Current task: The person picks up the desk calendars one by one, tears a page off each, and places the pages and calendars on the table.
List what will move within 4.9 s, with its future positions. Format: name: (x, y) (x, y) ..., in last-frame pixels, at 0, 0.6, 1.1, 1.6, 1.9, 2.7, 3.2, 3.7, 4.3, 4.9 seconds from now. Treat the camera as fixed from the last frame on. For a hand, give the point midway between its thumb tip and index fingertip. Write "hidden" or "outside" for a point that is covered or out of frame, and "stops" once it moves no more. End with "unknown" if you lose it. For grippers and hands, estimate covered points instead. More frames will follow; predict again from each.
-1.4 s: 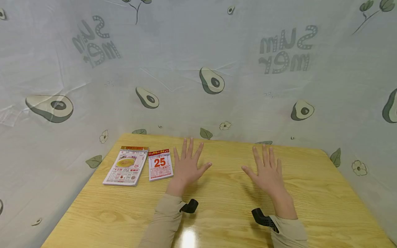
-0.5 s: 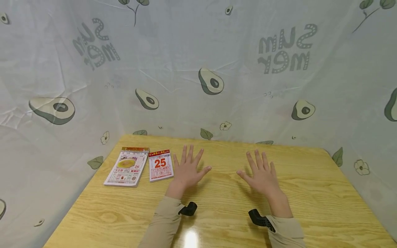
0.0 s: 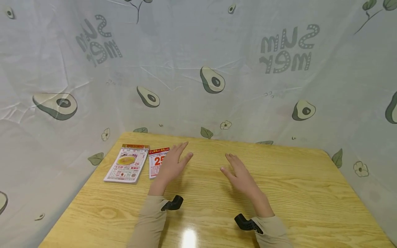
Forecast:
left hand: (194, 148) (160, 142) (146, 146) (145, 148) (146, 148) (147, 150) (146, 148) (153, 152) stops
right hand: (227, 161) (203, 164) (189, 161) (183, 160) (182, 160) (184, 161) (185, 161) (186, 161) stops

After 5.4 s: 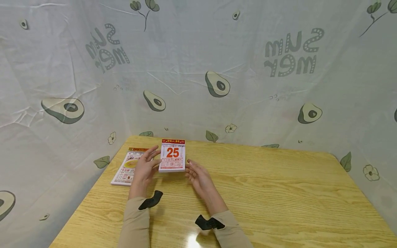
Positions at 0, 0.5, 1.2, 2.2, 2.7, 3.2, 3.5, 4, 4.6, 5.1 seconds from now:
small red-topped tear-off calendar: (172, 156) (182, 154) (202, 156) (224, 168) (225, 171) stops
left hand: (163, 152) (173, 151) (193, 152) (212, 159) (215, 163) stops
right hand: (193, 162) (197, 163) (218, 164) (239, 177) (242, 180) (243, 177) (245, 172) (231, 171) (219, 184) (221, 185)

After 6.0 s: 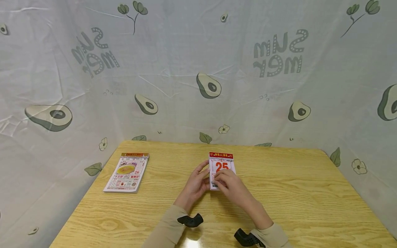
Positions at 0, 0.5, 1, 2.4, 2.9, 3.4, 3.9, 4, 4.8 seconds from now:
calendar page numbered 25: (223, 170) (223, 170) (224, 169) (238, 169) (239, 169) (243, 160) (247, 159) stops
right hand: (219, 182) (221, 180) (225, 173) (250, 160) (252, 160) (261, 157) (266, 155) (266, 155) (270, 154)

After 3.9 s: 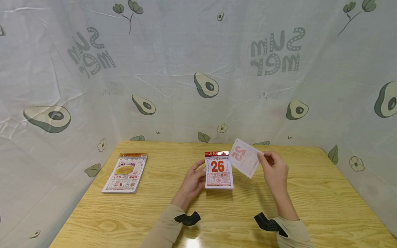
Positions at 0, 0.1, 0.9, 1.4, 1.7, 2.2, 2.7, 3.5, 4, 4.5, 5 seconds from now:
small red-topped tear-off calendar: (218, 170) (218, 170) (219, 170) (219, 171) (222, 172) (232, 174) (245, 173) (259, 170) (268, 170) (272, 173) (275, 177)
calendar page numbered 25: (245, 158) (245, 158) (248, 157) (262, 156) (268, 157) (278, 157) (293, 160) (320, 168) (330, 174) (318, 178) (313, 180)
left hand: (210, 163) (210, 164) (210, 164) (210, 164) (213, 165) (223, 166) (235, 166) (248, 163) (256, 163) (261, 165) (264, 168)
right hand: (264, 154) (264, 154) (268, 153) (274, 152) (281, 153) (294, 153) (309, 156) (336, 164) (344, 170) (331, 177) (324, 181)

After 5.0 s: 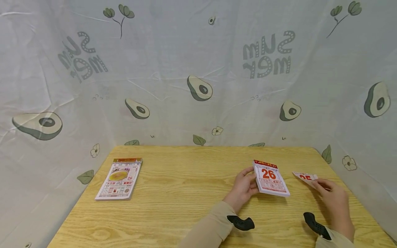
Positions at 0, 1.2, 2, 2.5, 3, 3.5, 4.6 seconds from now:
small red-topped tear-off calendar: (270, 178) (274, 180) (279, 178) (279, 178) (283, 179) stops
left hand: (259, 169) (264, 170) (275, 169) (275, 171) (271, 169) (271, 170) (262, 166)
right hand: (318, 181) (302, 182) (302, 185) (303, 185) (305, 186) (308, 186) (309, 177)

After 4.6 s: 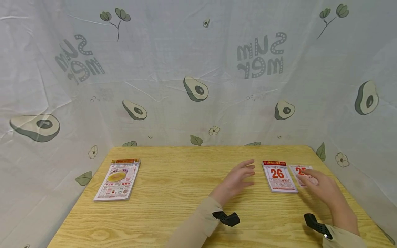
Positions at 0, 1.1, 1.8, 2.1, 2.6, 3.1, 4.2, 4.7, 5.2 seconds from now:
left hand: (257, 164) (218, 165) (186, 158) (172, 156) (148, 157) (122, 161) (95, 175) stops
right hand: (303, 174) (269, 173) (240, 182) (228, 185) (207, 188) (189, 191) (158, 191) (147, 187) (146, 181)

